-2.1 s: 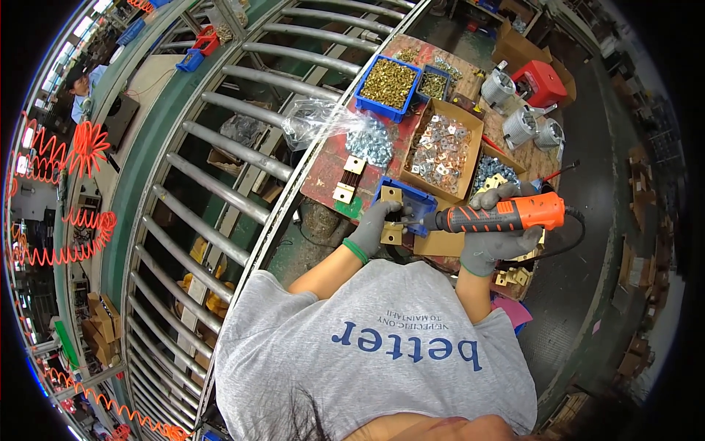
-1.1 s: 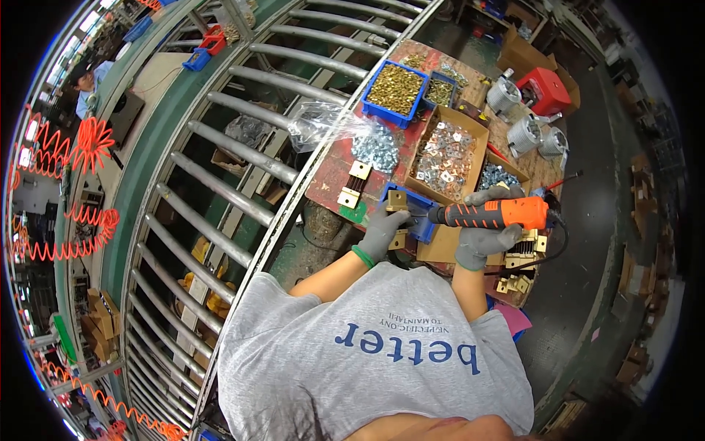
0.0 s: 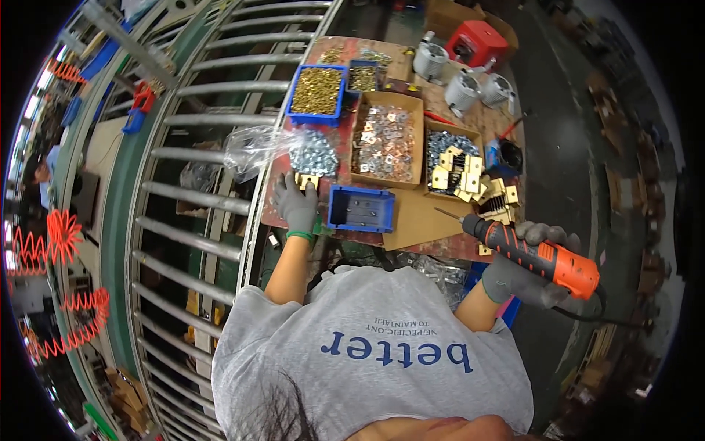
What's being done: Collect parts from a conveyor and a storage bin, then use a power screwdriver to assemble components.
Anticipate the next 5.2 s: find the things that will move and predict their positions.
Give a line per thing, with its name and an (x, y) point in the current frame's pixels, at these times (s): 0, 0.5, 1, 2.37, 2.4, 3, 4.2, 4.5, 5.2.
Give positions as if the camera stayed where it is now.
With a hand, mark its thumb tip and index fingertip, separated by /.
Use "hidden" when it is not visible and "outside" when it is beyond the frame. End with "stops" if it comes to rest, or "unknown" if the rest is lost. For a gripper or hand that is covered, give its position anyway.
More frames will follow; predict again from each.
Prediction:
orange and black power screwdriver: (533, 255) (571, 307) (575, 286) (457, 204) (455, 202) (441, 192) (447, 200) (449, 193) (443, 194)
brass shunt with black fins: hidden (457, 173) (463, 176) (363, 219) (363, 219) (348, 221) (353, 216) (352, 214) (352, 209)
left hand: (309, 184)/(290, 170) (449, 190)/(455, 167) (455, 193)/(449, 170) (376, 224)/(369, 205) (375, 224)/(368, 205) (354, 218)/(356, 209) (353, 203)/(363, 200) (351, 201)/(362, 198) (354, 197)/(359, 196)
right hand: (565, 302)/(578, 233) (578, 351)/(594, 302) (590, 328)/(605, 277) (499, 229)/(473, 167) (495, 226)/(469, 165) (471, 207)/(454, 158) (498, 207)/(471, 159) (497, 197)/(471, 155) (479, 213)/(451, 156)

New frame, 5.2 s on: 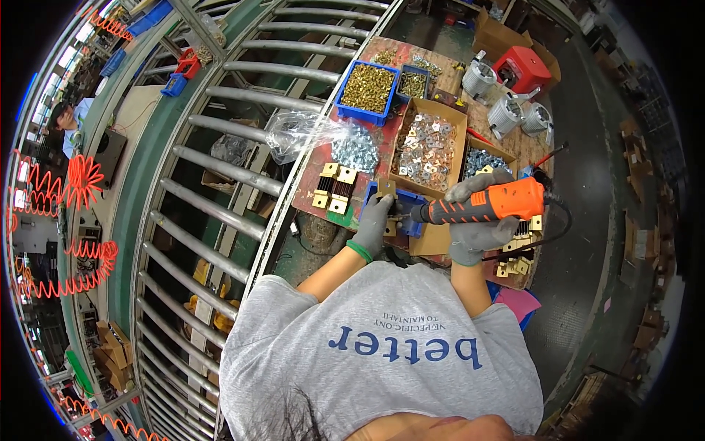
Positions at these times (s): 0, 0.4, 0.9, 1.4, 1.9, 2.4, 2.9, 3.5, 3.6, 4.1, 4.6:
orange and black power screwdriver: (484, 205) (486, 202) (495, 208) (517, 235) (561, 298) (576, 324) (579, 298) (521, 228) (514, 224) (492, 215) (481, 203)
brass shunt with black fins: (387, 207) (378, 202) (382, 207) (341, 176) stops
brass shunt with black fins: hidden hidden hidden hidden (482, 185) (498, 185) (493, 167) (407, 232) (404, 231) (395, 227) (386, 223)
left hand: (390, 196)/(395, 197) (387, 199)/(386, 190) (386, 201)/(389, 195) (342, 178)/(327, 163) (400, 165)/(390, 145) (492, 196)/(498, 173) (500, 183)/(494, 161) (415, 234)/(412, 212) (413, 235)/(410, 215) (404, 232)/(398, 212) (391, 223)/(392, 208)
right hand: (514, 228)/(496, 171) (515, 222)/(505, 174) (529, 229)/(516, 181) (552, 260)/(551, 207) (576, 342)/(598, 292) (581, 367)/(605, 323) (592, 336)/(610, 293) (554, 255)/(548, 198) (549, 250)/(539, 193) (522, 242)/(504, 183) (504, 221)/(496, 173)

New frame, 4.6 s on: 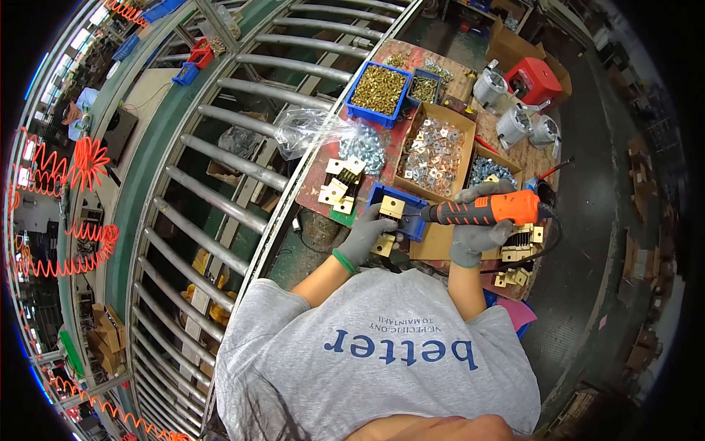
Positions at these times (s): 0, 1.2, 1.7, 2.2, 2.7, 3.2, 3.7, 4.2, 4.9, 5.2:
orange and black power screwdriver: (484, 212) (487, 218) (483, 209) (479, 207) (487, 211) (489, 212) (498, 214) (518, 241) (568, 331) (572, 345)
brass shunt with black fins: (388, 225) (392, 212) (391, 207) (389, 206) (392, 200) (385, 199) (394, 213) (351, 170) stops
left hand: (393, 225)/(395, 211) (387, 194)/(395, 190) (387, 191)/(392, 187) (390, 192)/(390, 187) (403, 204)/(396, 183) (393, 190)/(393, 183) (402, 205)/(407, 202) (359, 175)/(346, 155) (473, 217)/(481, 199) (478, 213)/(490, 200)
right hand: (505, 231)/(501, 183) (525, 241)/(512, 189) (516, 230)/(503, 179) (505, 230)/(494, 178) (514, 231)/(509, 184) (517, 225)/(508, 185) (529, 232)/(515, 192) (549, 270)/(540, 224) (570, 380)/(594, 335) (572, 386)/(597, 349)

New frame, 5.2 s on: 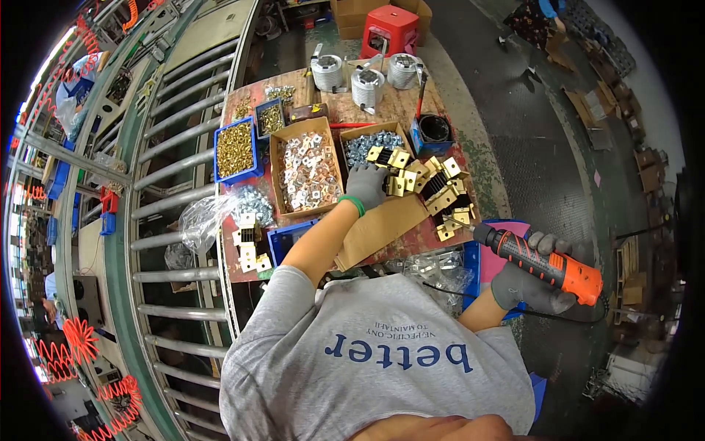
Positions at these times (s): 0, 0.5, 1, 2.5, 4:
orange and black power screwdriver: (540, 262) (535, 237) (436, 205) (332, 220) (340, 213)
brass shunt with black fins: (386, 176) (383, 169) (345, 242) (301, 260) (291, 256)
left hand: (379, 191)/(385, 172) (380, 188)/(385, 168) (357, 241)/(355, 226) (308, 255)/(308, 239) (294, 245)/(300, 238)
right hand: (570, 306)/(578, 246) (572, 275)/(574, 214) (487, 216)/(455, 163) (386, 221)/(339, 171) (382, 212)/(345, 169)

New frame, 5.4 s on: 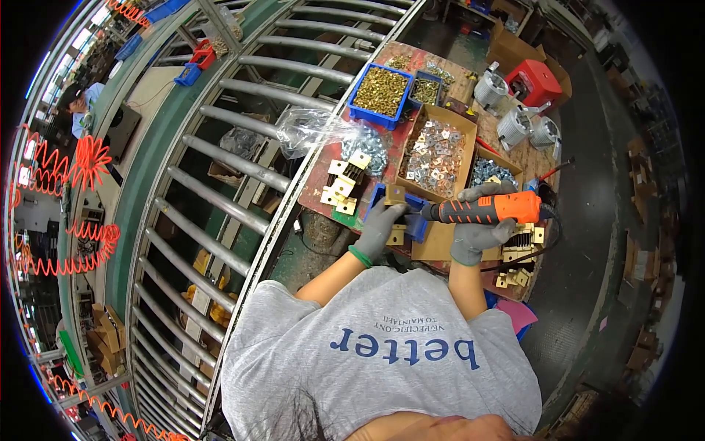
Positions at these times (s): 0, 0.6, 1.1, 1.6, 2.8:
orange and black power screwdriver: (485, 209) (515, 236) (542, 269) (570, 329) (574, 293)
brass shunt with black fins: (394, 215) (360, 158) (369, 152) stops
brass shunt with black fins: (502, 191) (502, 191) (502, 191) (502, 191) (453, 222)
left hand: (397, 205)/(400, 198) (370, 162)/(359, 146) (373, 164)/(368, 144) (483, 196)/(491, 182) (458, 220)/(464, 218)
right hand: (510, 226)/(500, 184) (543, 262)/(546, 212) (562, 302)/(572, 255) (572, 373)/(600, 334) (590, 328)/(603, 287)

